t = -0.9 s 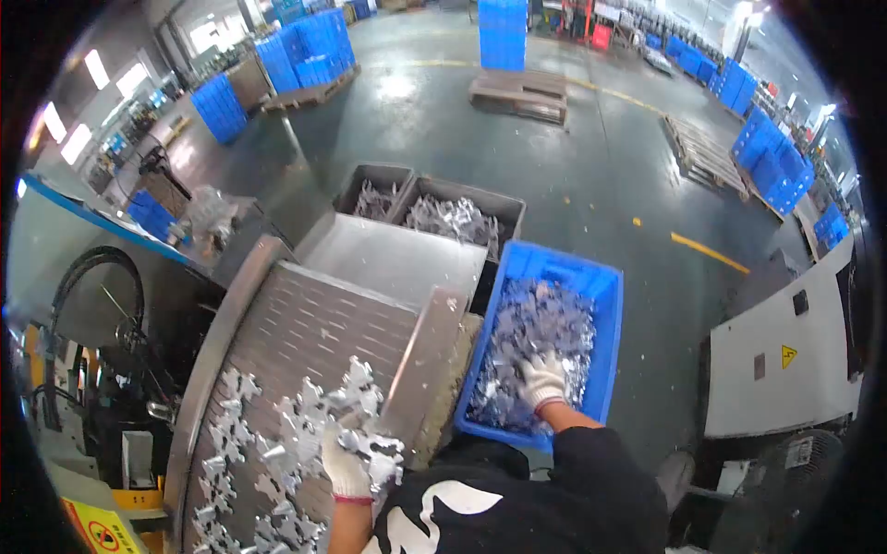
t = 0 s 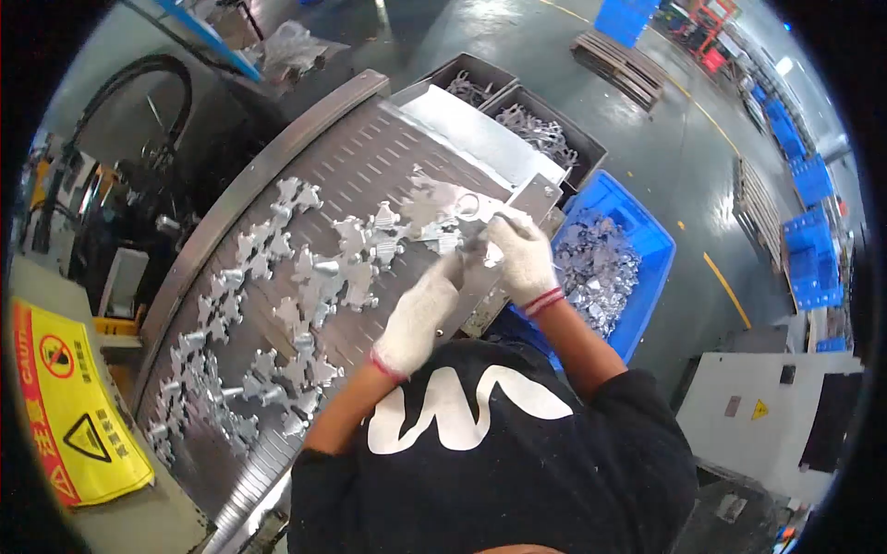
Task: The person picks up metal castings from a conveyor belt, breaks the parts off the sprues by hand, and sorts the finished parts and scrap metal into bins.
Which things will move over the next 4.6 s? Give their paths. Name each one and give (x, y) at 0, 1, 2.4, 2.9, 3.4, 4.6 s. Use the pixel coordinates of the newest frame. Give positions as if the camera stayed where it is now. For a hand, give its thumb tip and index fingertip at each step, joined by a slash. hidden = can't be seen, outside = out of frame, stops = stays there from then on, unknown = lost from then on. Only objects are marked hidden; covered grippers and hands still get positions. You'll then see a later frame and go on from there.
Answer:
silver metal casting with sprue: (450, 215) (398, 250) (410, 155) (385, 138) stops
silver metal casting with sprue: (423, 233) (423, 233) (423, 233) (442, 183) (413, 289) (373, 280)
left hand: (452, 297)/(454, 262) (421, 250)/(432, 254) (450, 275)/(435, 248) (430, 302)/(411, 275) (369, 248)/(402, 248) (403, 266)/(411, 276)
right hand: (489, 226)/(480, 220) (427, 284)/(424, 294) (426, 183)/(436, 180) (452, 191)/(457, 180) (448, 283)/(430, 253) (450, 250)/(455, 227)

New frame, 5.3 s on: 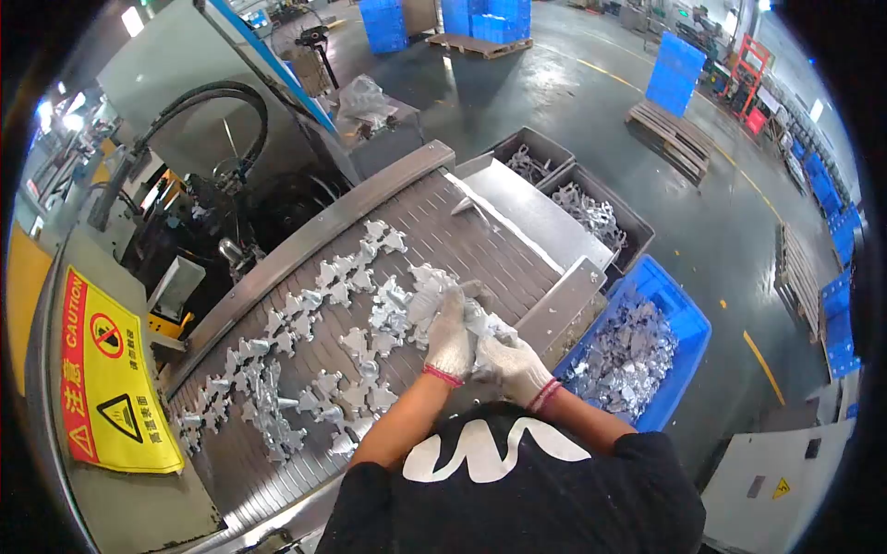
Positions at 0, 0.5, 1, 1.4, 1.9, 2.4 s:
silver metal casting with sprue: (481, 325) (465, 366) (450, 334) (439, 319) (451, 291) (482, 253)
small flat silver cast parts: hidden hidden (501, 347) (481, 359) (599, 349) hidden
left hand: (449, 288)/(476, 289) (449, 362)/(448, 327) (450, 334)/(446, 340) (469, 322)/(471, 327) (481, 294)/(484, 315) (473, 229)/(479, 258)
right hand: (481, 339)/(472, 328) (491, 374)/(486, 358) (498, 329)/(494, 323) (462, 350)/(462, 348) (592, 355)/(610, 336) (511, 341)/(516, 322)

